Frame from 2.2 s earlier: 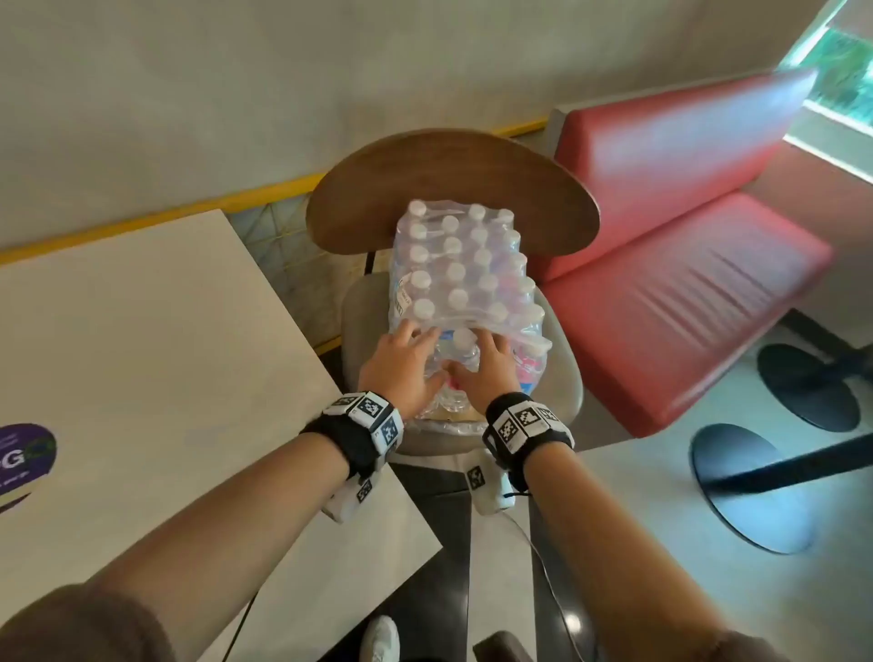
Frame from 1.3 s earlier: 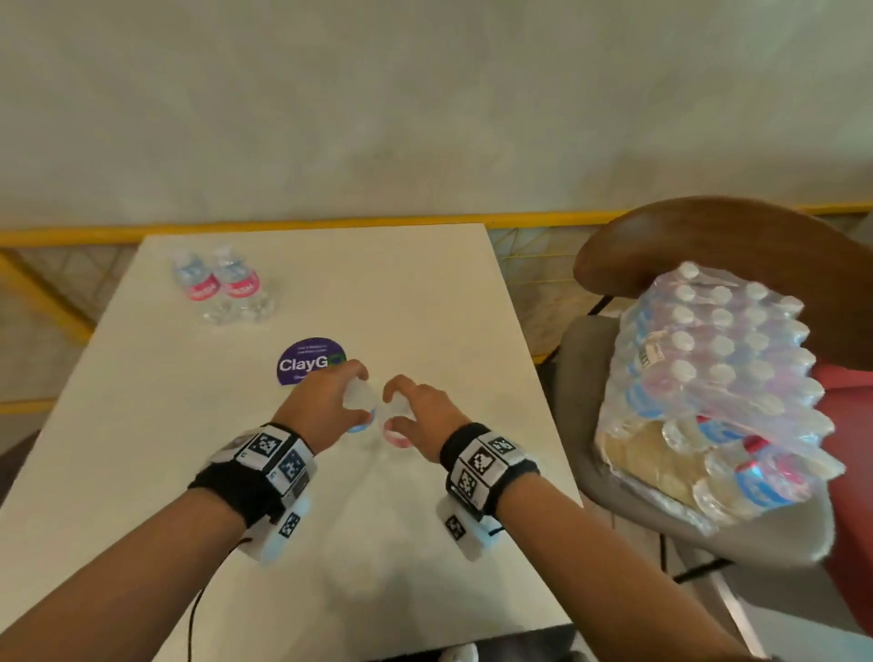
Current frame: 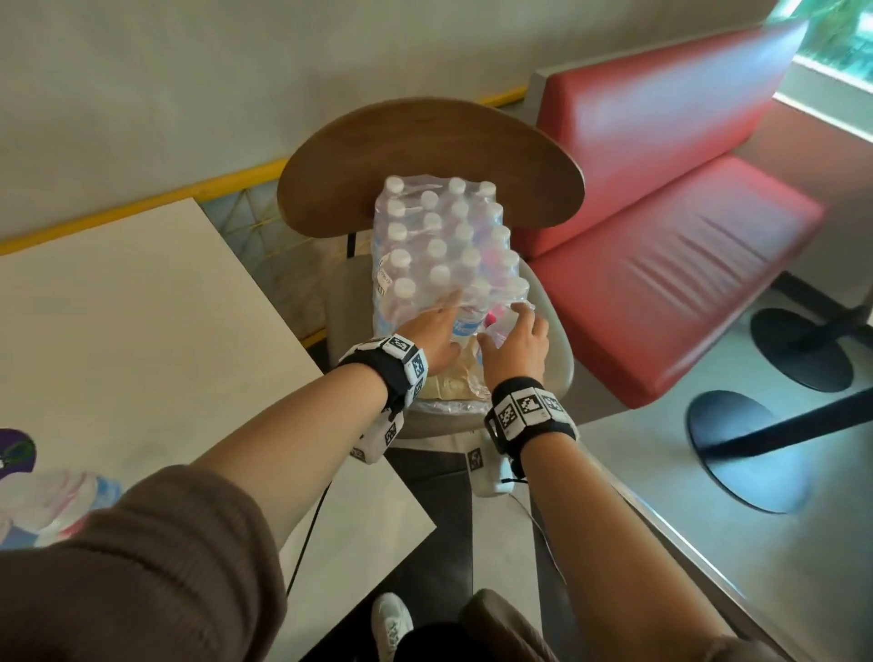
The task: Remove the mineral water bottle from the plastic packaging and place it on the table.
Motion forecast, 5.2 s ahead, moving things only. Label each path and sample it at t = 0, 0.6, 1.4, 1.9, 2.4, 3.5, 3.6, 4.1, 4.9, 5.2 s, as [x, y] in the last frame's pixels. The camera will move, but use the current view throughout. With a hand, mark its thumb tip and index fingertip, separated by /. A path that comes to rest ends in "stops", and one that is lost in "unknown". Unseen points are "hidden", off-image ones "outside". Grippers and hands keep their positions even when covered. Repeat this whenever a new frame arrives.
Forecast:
small water bottle: [467, 322] [470, 345] [18, 636] outside stops
small water bottle: [502, 325] [500, 346] [145, 528] [103, 544] stops
small water bottle: hidden hidden hidden hidden hidden hidden hidden [325, 374] [156, 510] hidden
small water bottle: hidden hidden hidden hidden hidden [463, 322] [463, 327] [416, 358] [181, 430] [181, 430]
left hand: [454, 343]/[461, 291] [474, 351]/[482, 329] [14, 630]/outside outside [454, 387]/[468, 358] [415, 329]/[435, 299] [416, 330]/[423, 305] [345, 365]/[320, 353] [202, 495]/[175, 446] [332, 424]/[324, 392]
right hand: [485, 333]/[512, 306] [482, 357]/[493, 338] [115, 549]/[106, 513] [253, 394]/[269, 382] [472, 345]/[497, 297] [452, 327]/[464, 293] [451, 328]/[461, 294] [396, 371]/[393, 333] [148, 434]/[157, 370] [386, 348]/[392, 337]

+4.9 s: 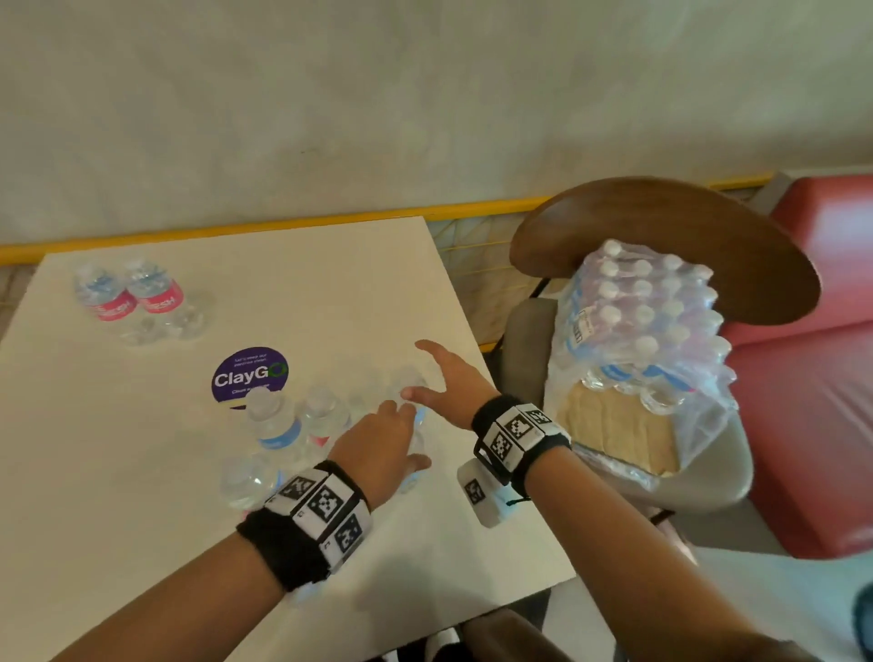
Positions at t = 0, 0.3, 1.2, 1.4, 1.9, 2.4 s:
small water bottle: hidden hidden hidden hidden [586, 399] [446, 488]
left hand: [430, 453]/[414, 408] [575, 439]/[564, 410] [639, 378]/[640, 369] [637, 382]/[646, 365] [588, 387]/[582, 370] [458, 489]/[451, 460]
right hand: [405, 391]/[416, 345] [597, 391]/[597, 383] [680, 392]/[676, 363] [648, 386]/[670, 353] [619, 398]/[625, 367] [470, 440]/[466, 415]

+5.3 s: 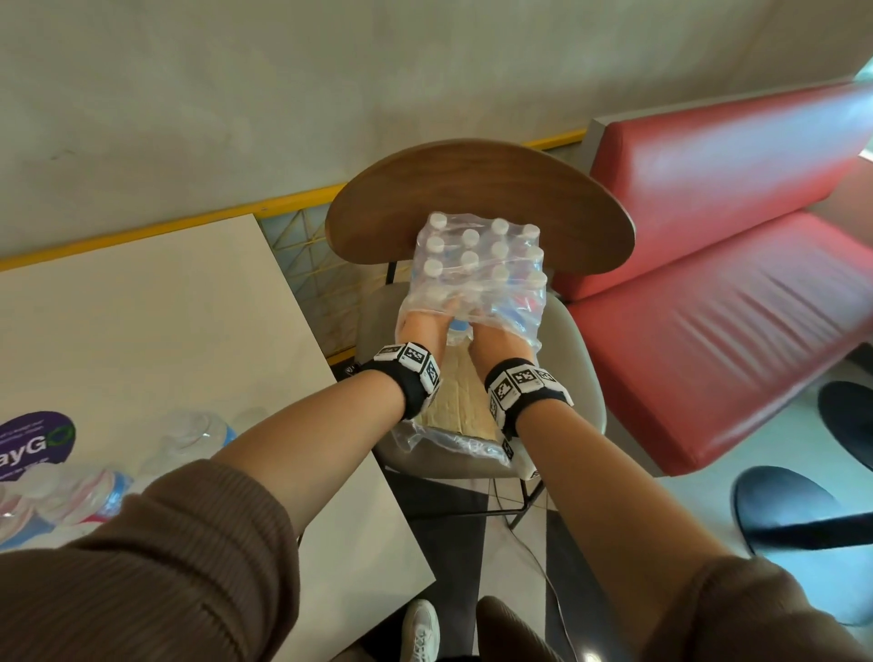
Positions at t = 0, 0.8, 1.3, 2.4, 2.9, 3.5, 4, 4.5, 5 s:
small water bottle: hidden hidden hidden hidden hidden [157, 583] [165, 575] [140, 565] [96, 574]
small water bottle: hidden hidden hidden [425, 395] [218, 573] [28, 650] outside outside outside
small water bottle: hidden hidden hidden [494, 376] [299, 434] [261, 435] stops
left hand: [436, 329]/[439, 327] [433, 318]/[439, 317] [409, 345]/[418, 352] [440, 389]/[429, 361] [235, 584]/[235, 542] [37, 653]/[29, 607] outside [60, 610]/outside outside
right hand: [480, 337]/[475, 326] [500, 360]/[488, 341] [512, 360]/[497, 342] [482, 375]/[485, 357] [282, 417]/[291, 411] [233, 429]/[239, 402] [128, 647]/[128, 548] [108, 626]/[92, 551] [50, 639]/[76, 507]

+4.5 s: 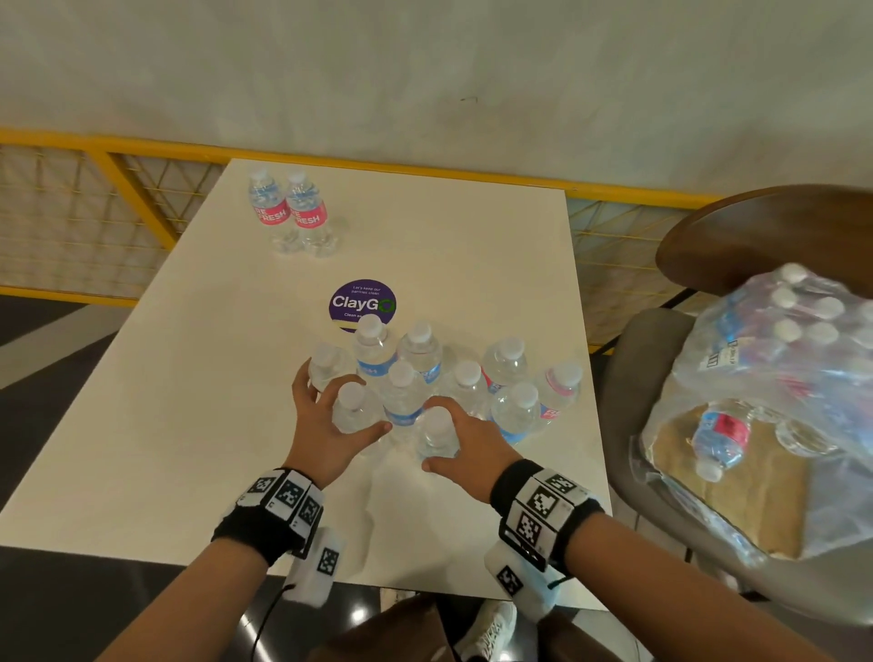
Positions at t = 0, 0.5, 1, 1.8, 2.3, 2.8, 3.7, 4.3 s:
small water bottle: [327, 369] [319, 349] stops
small water bottle: [436, 433] [418, 421] stops
small water bottle: [356, 410] [342, 393] stops
small water bottle: [720, 438] [720, 438] [720, 438] [720, 432] [745, 417] [716, 469] [487, 459] [485, 435]
small water bottle: hidden hidden hidden hidden hidden [750, 454] [540, 442] [529, 427]
left hand: [388, 430]/[365, 385] [360, 430]/[319, 348] [712, 481]/[710, 471] [708, 479]/[702, 474] [777, 427]/[781, 414] [756, 448]/[751, 422] [510, 484]/[496, 424] [512, 468]/[490, 396]
right hand: [420, 463]/[423, 405] [409, 450]/[432, 370] [736, 445]/[729, 441] [812, 418]/[795, 417] [792, 401]/[803, 381] [795, 447]/[787, 434] [524, 471]/[547, 404] [534, 444]/[557, 390]

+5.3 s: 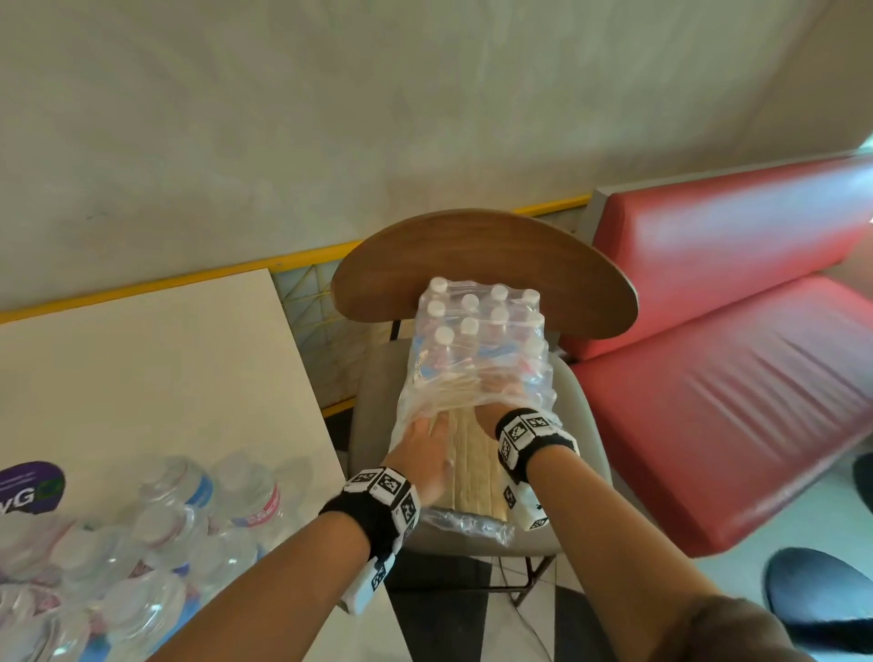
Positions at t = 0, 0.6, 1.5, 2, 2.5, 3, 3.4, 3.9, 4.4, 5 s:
small water bottle: hidden hidden [415, 440] [419, 439] [414, 436] [405, 438] [396, 443] [386, 440] [387, 510] [271, 620]
small water bottle: hidden hidden hidden hidden hidden [447, 429] [440, 429] [445, 431] [433, 479] [330, 602]
small water bottle: hidden hidden hidden hidden hidden hidden hidden [466, 390] [428, 429] [294, 549]
left hand: [451, 456]/[446, 405] [452, 449]/[441, 399] [438, 454]/[419, 414] [442, 454]/[424, 412] [440, 451]/[418, 409] [429, 452]/[413, 418] [423, 456]/[405, 419] [413, 455]/[395, 417] [414, 508]/[395, 468] [299, 630]/[269, 564]
right hand: [468, 424]/[480, 403] [479, 398]/[501, 358] [433, 407]/[440, 399] [459, 401]/[467, 376] [458, 398]/[471, 379] [464, 429]/[471, 431] [468, 438]/[478, 429] [466, 437]/[476, 437] [429, 437]/[448, 418] [287, 556]/[304, 521]

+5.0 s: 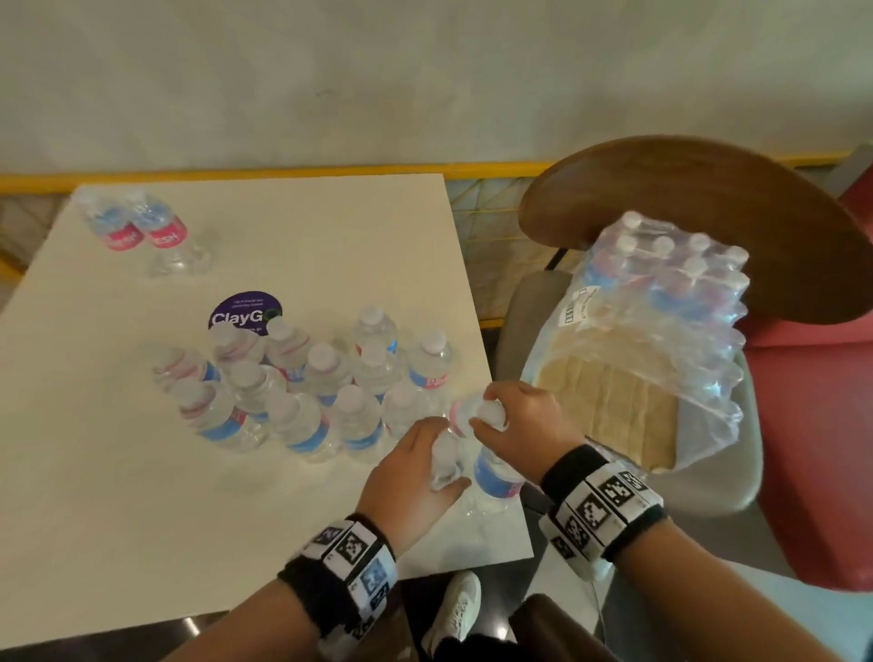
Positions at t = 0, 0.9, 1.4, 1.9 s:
small water bottle: [446, 460] [418, 471] stops
small water bottle: [498, 464] [482, 455] [483, 460] [495, 469]
small water bottle: [468, 415] [453, 395] stops
left hand: [472, 474]/[452, 418] [459, 384]/[473, 363] [467, 397]/[472, 347] [439, 509]/[446, 452]
right hand: [472, 416]/[483, 395] [450, 409]/[465, 381] [448, 446]/[483, 360] [461, 483]/[493, 405]

